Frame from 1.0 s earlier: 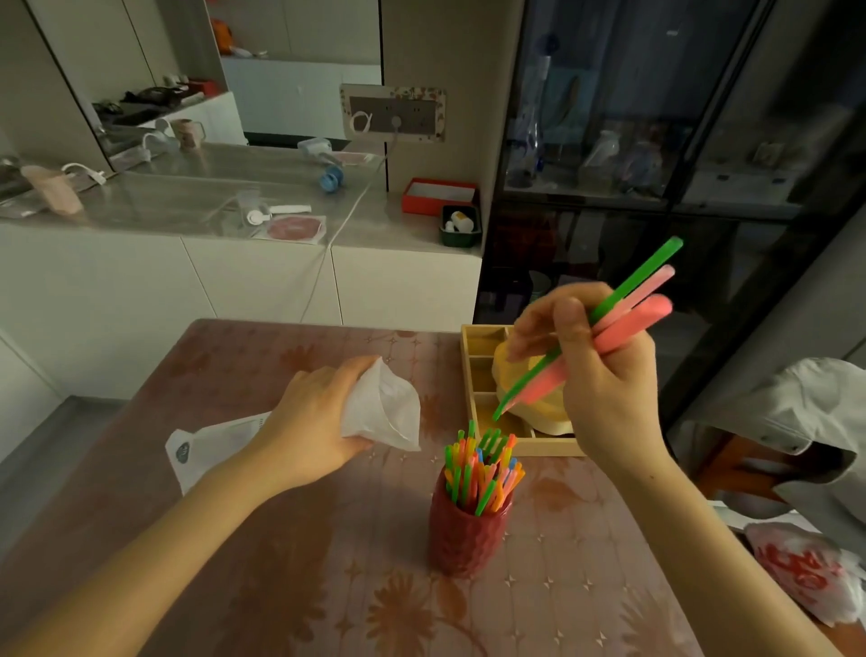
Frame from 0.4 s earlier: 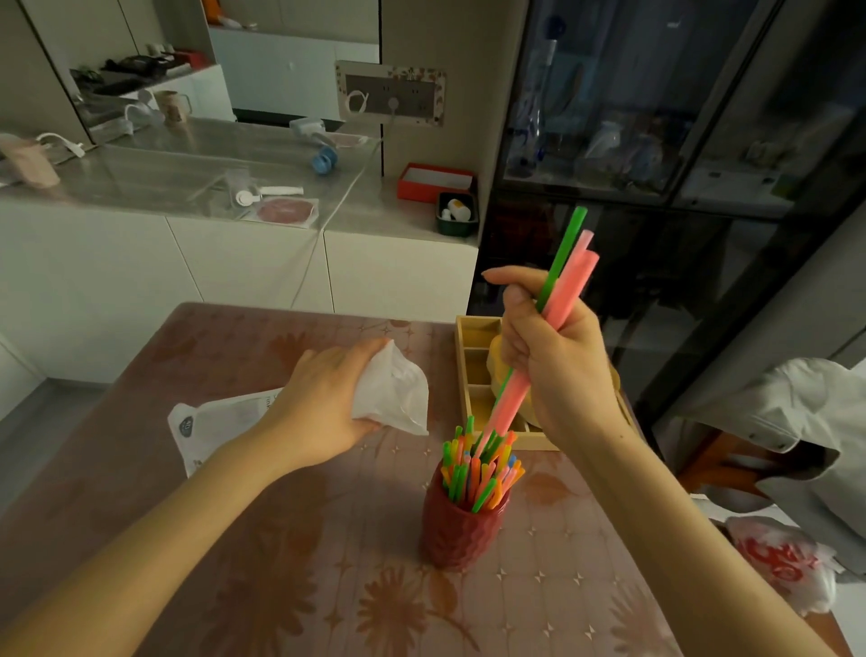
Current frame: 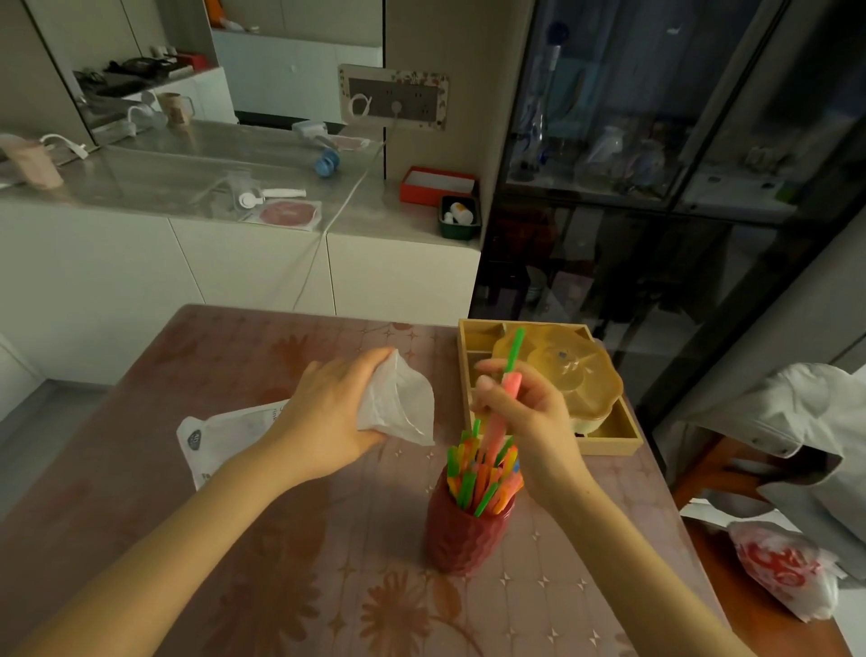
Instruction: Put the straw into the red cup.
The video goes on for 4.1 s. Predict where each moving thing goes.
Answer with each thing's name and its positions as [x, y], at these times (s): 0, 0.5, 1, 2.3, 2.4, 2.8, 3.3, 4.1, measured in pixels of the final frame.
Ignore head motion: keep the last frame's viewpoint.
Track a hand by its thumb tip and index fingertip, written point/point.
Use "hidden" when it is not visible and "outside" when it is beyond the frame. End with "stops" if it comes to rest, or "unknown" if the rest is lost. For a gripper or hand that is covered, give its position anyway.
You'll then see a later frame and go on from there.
bunch of purple and pink straws: hidden hidden [226, 424] [466, 378] [465, 378] [480, 404] [633, 377] [492, 442]
white plastic straw wrapper: [314, 420] [309, 428] [296, 391] [296, 221] [288, 262] [347, 403] [332, 420] [371, 436]
left hand: [400, 431]/[391, 346] [399, 446]/[394, 355] [379, 436]/[421, 347] [400, 306]/[519, 274] [384, 317]/[491, 283] [423, 411]/[453, 330] [397, 448]/[408, 357] [391, 470]/[410, 384]
right hand: [476, 378]/[472, 370] [486, 423]/[469, 391] [522, 380]/[488, 367] [487, 346]/[439, 357] [491, 361]/[461, 373] [494, 381]/[487, 423] [677, 320]/[649, 347] [486, 429]/[489, 427]

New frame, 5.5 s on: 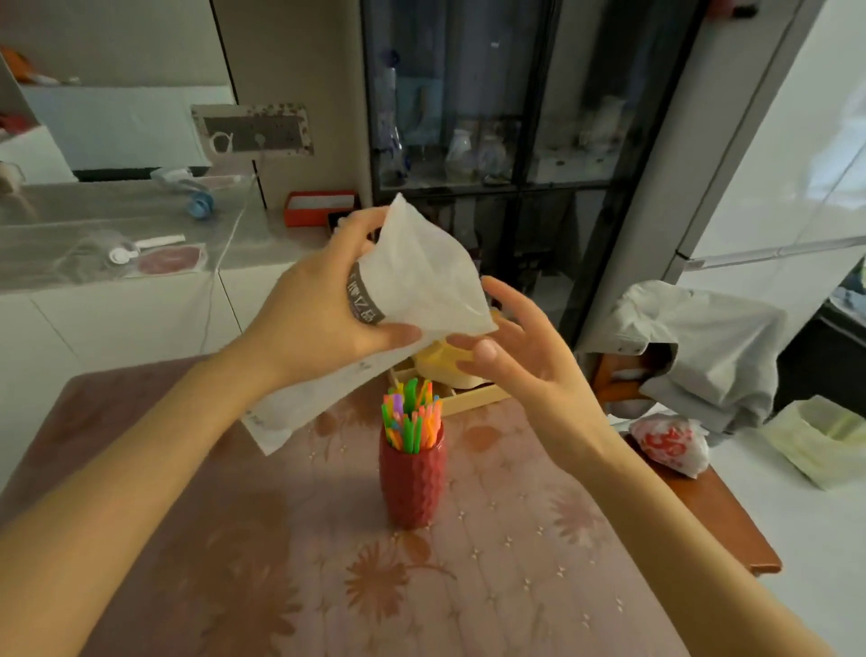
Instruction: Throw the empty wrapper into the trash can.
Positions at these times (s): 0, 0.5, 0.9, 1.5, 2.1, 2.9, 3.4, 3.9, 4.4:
white plastic straw wrapper: [372, 332] outside outside outside outside outside outside outside hidden
left hand: [438, 343]/[408, 211] outside outside outside outside outside outside outside outside
right hand: [468, 338]/[475, 279] outside outside outside outside outside outside outside outside

